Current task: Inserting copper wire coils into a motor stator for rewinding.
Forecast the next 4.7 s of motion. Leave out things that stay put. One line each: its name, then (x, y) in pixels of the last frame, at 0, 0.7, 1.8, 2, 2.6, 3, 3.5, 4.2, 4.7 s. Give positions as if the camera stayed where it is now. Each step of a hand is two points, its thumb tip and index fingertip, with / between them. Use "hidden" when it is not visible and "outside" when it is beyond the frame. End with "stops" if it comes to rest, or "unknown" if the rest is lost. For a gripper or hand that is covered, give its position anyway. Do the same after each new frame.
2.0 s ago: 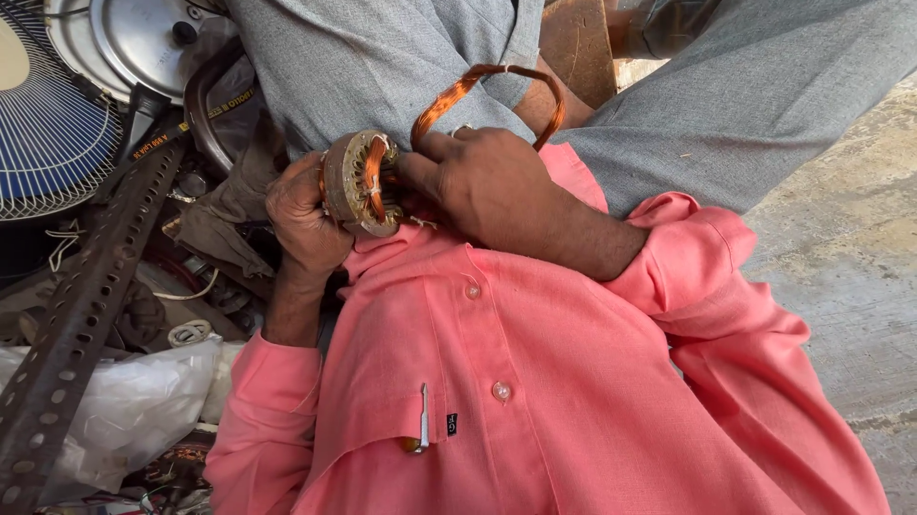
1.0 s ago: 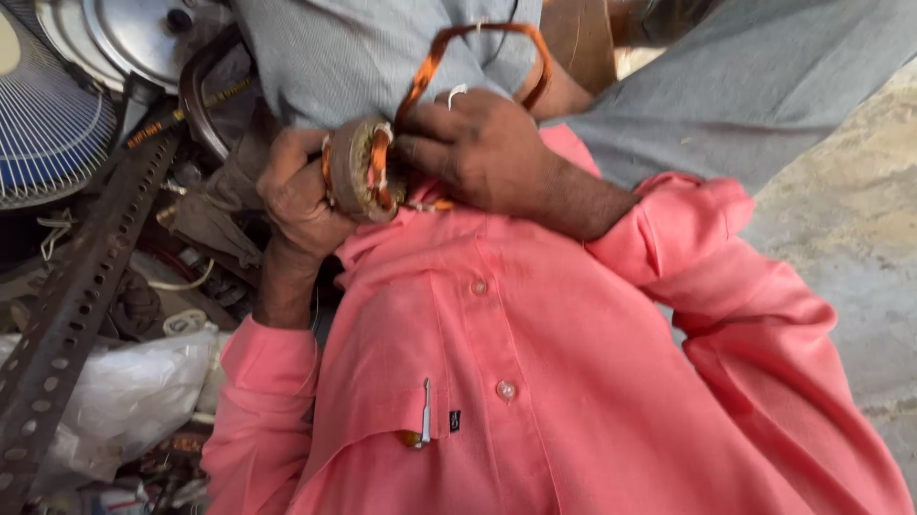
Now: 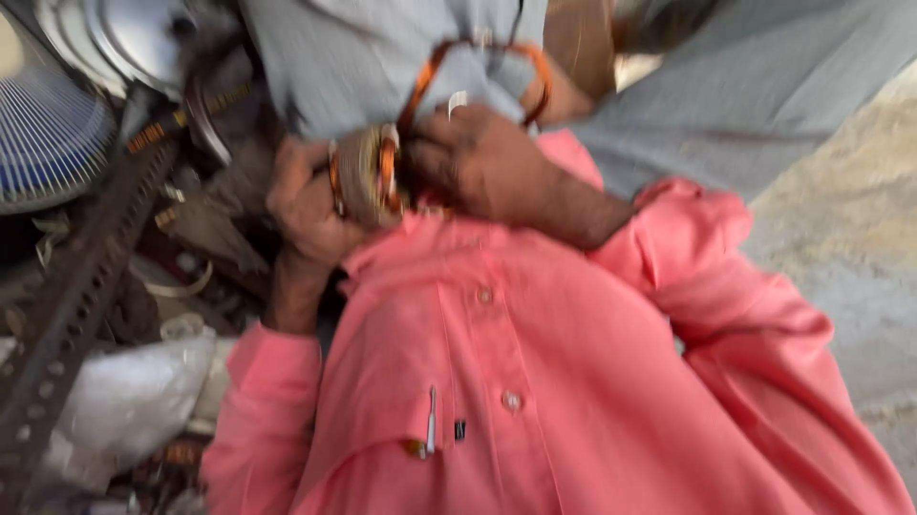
round metal motor stator: (368, 176) (327, 149) (294, 80) (299, 80) (293, 74) (294, 78) (297, 74) (295, 72) (291, 78)
copper wire coil: (477, 89) (489, 79) (419, 143) (411, 139) (410, 145) (409, 149) (412, 153) (413, 155) (407, 163)
left hand: (407, 204)/(358, 159) (367, 158)/(337, 143) (335, 111)/(291, 63) (320, 81)/(287, 43) (326, 90)/(281, 39) (322, 87)/(290, 42) (323, 84)/(287, 43) (340, 91)/(293, 39) (310, 70)/(284, 28)
right hand: (427, 188)/(410, 157) (380, 152)/(374, 120) (371, 92)/(345, 49) (357, 99)/(337, 50) (376, 93)/(340, 42) (375, 108)/(331, 47) (364, 87)/(337, 37) (370, 88)/(351, 47) (356, 98)/(339, 51)

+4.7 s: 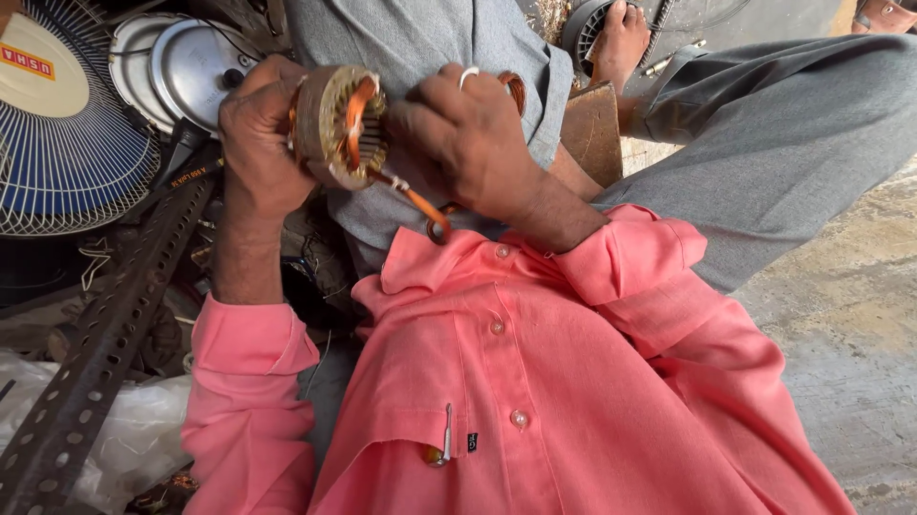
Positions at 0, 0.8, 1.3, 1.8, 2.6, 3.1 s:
round metal motor stator: (340, 126) (345, 139) (359, 143) (352, 128) stops
copper wire coil: (437, 210) (440, 219) (450, 215) (451, 210) (458, 201) (446, 205)
left hand: (357, 120)/(340, 84) (362, 150)/(351, 121) (368, 145)/(356, 129) (378, 162)/(362, 114) (417, 179)/(377, 113) (406, 160)/(370, 116)
right hand: (398, 149)/(389, 110) (406, 142)/(396, 112) (414, 137)/(402, 118) (414, 136)/(394, 103) (412, 155)/(393, 113) (422, 153)/(404, 120)

